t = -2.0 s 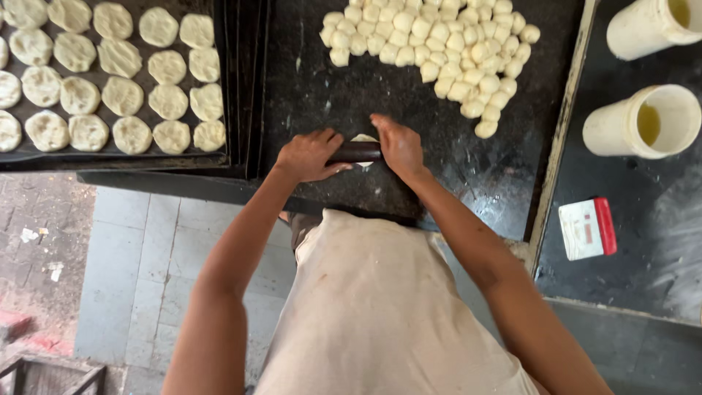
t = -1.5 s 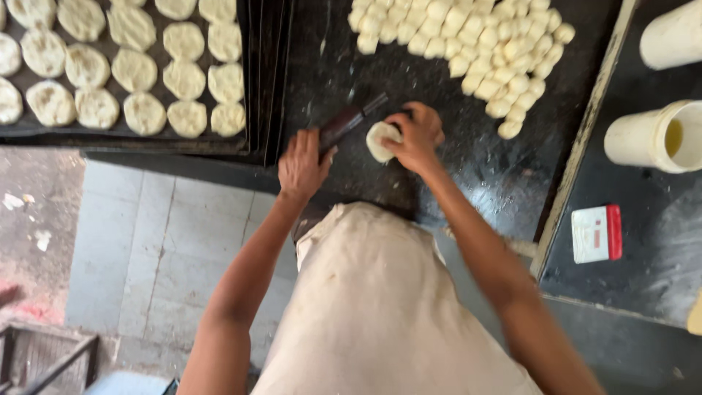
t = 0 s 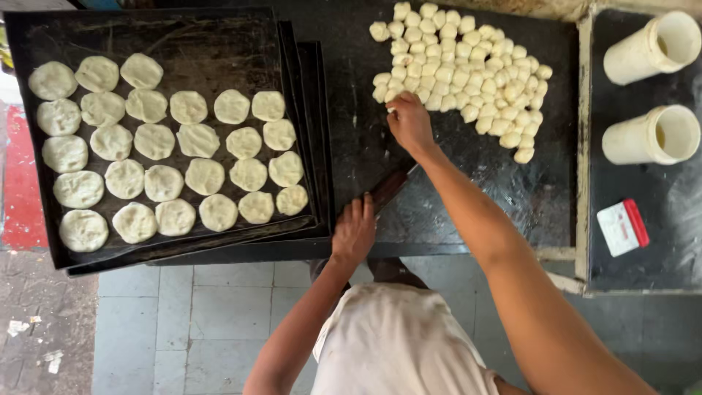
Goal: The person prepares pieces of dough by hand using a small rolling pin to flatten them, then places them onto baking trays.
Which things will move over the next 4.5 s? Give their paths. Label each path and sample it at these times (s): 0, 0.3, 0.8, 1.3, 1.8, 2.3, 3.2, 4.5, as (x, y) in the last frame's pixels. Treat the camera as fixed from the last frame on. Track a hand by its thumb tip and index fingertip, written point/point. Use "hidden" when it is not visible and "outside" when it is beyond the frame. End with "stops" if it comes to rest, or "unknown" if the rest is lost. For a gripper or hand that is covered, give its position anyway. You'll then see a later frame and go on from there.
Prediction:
dark wooden rolling pin: (387, 189) (381, 178) (382, 167) (382, 172) (418, 180) (397, 172) hidden (372, 182)
pale dough piece: (393, 106) (431, 178) (434, 173) (436, 171) (430, 178) (430, 175) (210, 80) (231, 69)
left hand: (374, 217)/(365, 193) (379, 206)/(360, 188) (383, 200)/(364, 181) (381, 204)/(364, 183) (413, 196)/(397, 172) (394, 194)/(376, 180) (392, 218)/(387, 198) (286, 335)/(267, 284)
right hand: (391, 112)/(387, 107) (436, 192)/(424, 172) (434, 187)/(434, 158) (424, 196)/(431, 150) (441, 147)/(436, 145) (438, 165)/(449, 147) (220, 70)/(211, 44) (381, 108)/(381, 92)

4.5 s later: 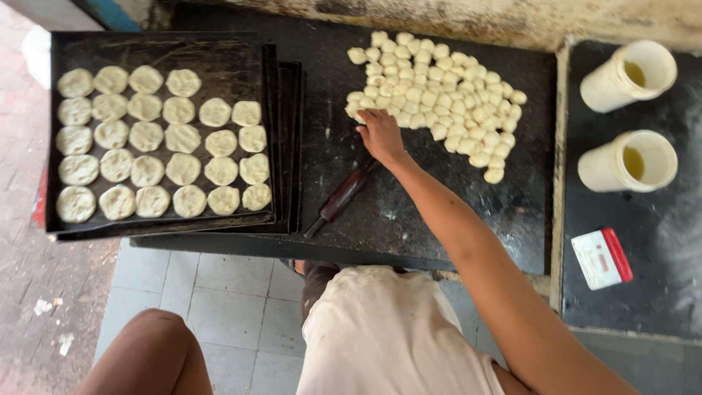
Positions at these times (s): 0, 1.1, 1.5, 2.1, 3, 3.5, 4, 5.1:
dark wooden rolling pin: (343, 194) (366, 190) (372, 188) (391, 182) (384, 194) (388, 198) (392, 202) (375, 183)
pale dough piece: (361, 115) (433, 172) (432, 160) (435, 187) (426, 208) (260, 87) (252, 81) (252, 81)
pale dough piece: hidden hidden hidden hidden hidden hidden (386, 106) (430, 187)
left hand: (174, 288)/(183, 251) (376, 218)/(367, 178) (378, 201)/(368, 175) (387, 194)/(373, 175) (378, 210)/(362, 195) (384, 229)/(374, 210) (376, 227)/(365, 204) (380, 208)/(360, 187)
right hand: (357, 127)/(358, 113) (436, 184)/(431, 168) (438, 168)/(430, 161) (417, 205)/(420, 180) (411, 198)/(414, 191) (267, 91)/(256, 89) (380, 117)/(379, 103) (405, 222)/(415, 186)

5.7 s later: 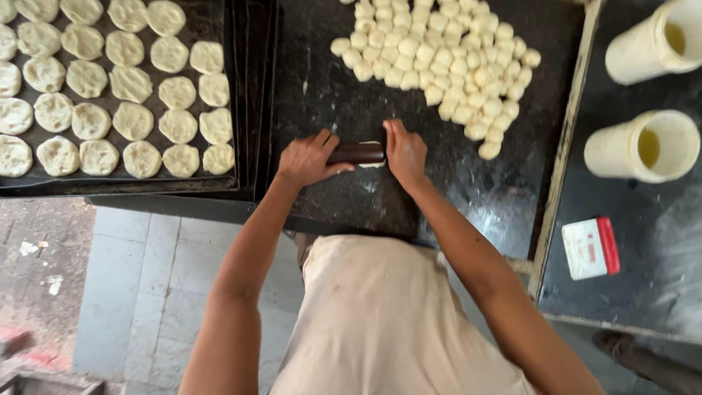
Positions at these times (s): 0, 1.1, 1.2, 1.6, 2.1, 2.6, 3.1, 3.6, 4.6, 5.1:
dark wooden rolling pin: (356, 154) (325, 167) (328, 165) (337, 156) (317, 148) (316, 141) (323, 150) (361, 145) (316, 166) (329, 168)
pale dough piece: (371, 154) (194, 17) stops
pale dough piece: (341, 46) (341, 46) (341, 46) (334, 36) (375, 146) (371, 145) (368, 155) (373, 145) (330, 141) outside
left hand: (351, 171)/(334, 142) (326, 183)/(311, 159) (324, 185)/(312, 159) (322, 191)/(312, 165) (311, 180)/(293, 156) (313, 171)/(291, 150) (315, 180)/(298, 154) (352, 159)/(342, 127) (318, 175)/(302, 149) (324, 190)/(317, 163)
right hand: (387, 125)/(389, 127) (208, 26)/(207, 34) outside (328, 39)/(318, 9) (384, 171)/(388, 138) (377, 155)/(374, 128) (359, 179)/(368, 141) (392, 121)/(390, 116) (319, 129)/(319, 127) outside

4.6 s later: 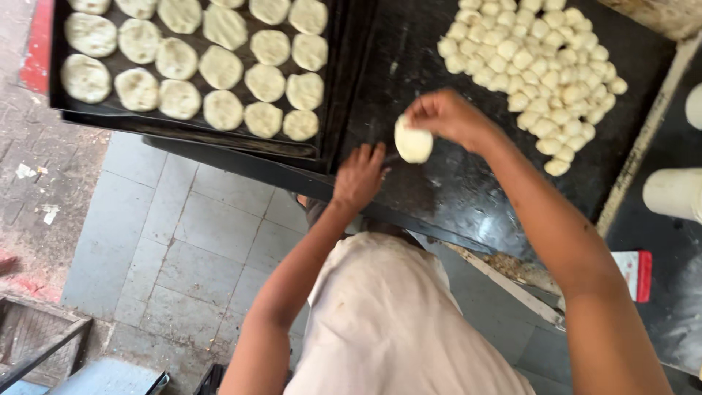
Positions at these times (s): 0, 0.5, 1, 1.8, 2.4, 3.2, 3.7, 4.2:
dark wooden rolling pin: (388, 160) (400, 165) (412, 170) (400, 134) (395, 136) (404, 139) (433, 147) (396, 132)
pale dough piece: (412, 139) outside stops
pale dough piece: outside outside outside (487, 79) (477, 112) (464, 154) (444, 167) (450, 149)
left hand: (387, 169)/(379, 141) (389, 185)/(389, 158) (378, 191)/(388, 164) (387, 162)/(376, 137) (381, 164)/(371, 137) (396, 158)/(382, 131) (428, 153)/(410, 129) (390, 156)/(371, 138)
right hand: (409, 125)/(406, 123) outside (458, 6)/outside (465, 89)/(480, 80) (451, 144)/(444, 130) (416, 190)/(442, 150) (467, 122)/(467, 122) (447, 144)/(453, 135)

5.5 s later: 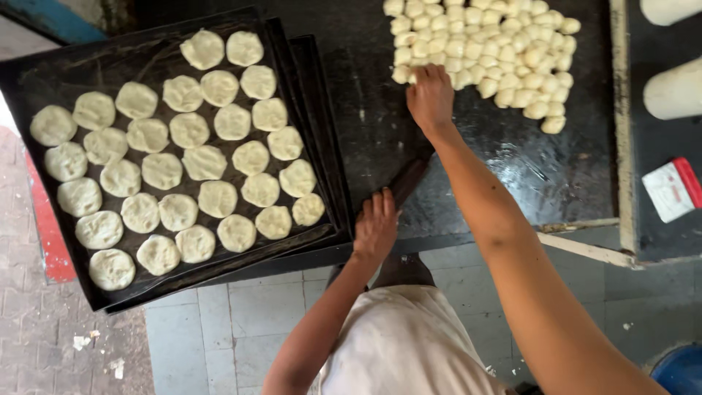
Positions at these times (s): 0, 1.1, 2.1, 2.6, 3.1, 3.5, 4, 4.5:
dark wooden rolling pin: (408, 181) (406, 160) (405, 177) (413, 178) (419, 182) (424, 185) (417, 171) (414, 171)
pale dough piece: (418, 75) (437, 158) (433, 167) (358, 131) (272, 89) (193, 52) stops
pale dough piece: (401, 75) (401, 75) (401, 75) (401, 75) (401, 75) (427, 80) (471, 150) (480, 175)
left hand: (399, 212)/(385, 189) (404, 193)/(385, 176) (410, 200)/(389, 187) (416, 205)/(398, 185) (420, 215)/(416, 192) (411, 217)/(404, 192) (414, 205)/(395, 182) (415, 204)/(394, 185)
right hand: (416, 85)/(417, 67) (438, 206)/(444, 160) (446, 169)/(454, 158) (278, 96)/(273, 86) unknown

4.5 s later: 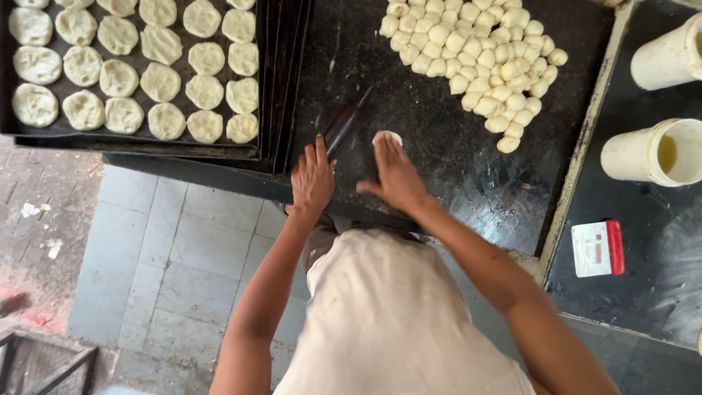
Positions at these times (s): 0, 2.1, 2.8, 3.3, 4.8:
dark wooden rolling pin: (339, 129) hidden (341, 122) (347, 113) (363, 118)
pale dough piece: (387, 142) hidden outside hidden hidden
pale dough piece: hidden hidden (415, 76) (392, 98) (400, 136)
left hand: (334, 163)/(315, 137) (347, 185)/(349, 159) (340, 152)/(320, 131) (342, 147)/(321, 125) (360, 138)/(341, 115)
right hand: (357, 187)/(379, 134) outside (419, 88)/(416, 75) (402, 108)/(390, 97) (385, 141)/(389, 133)

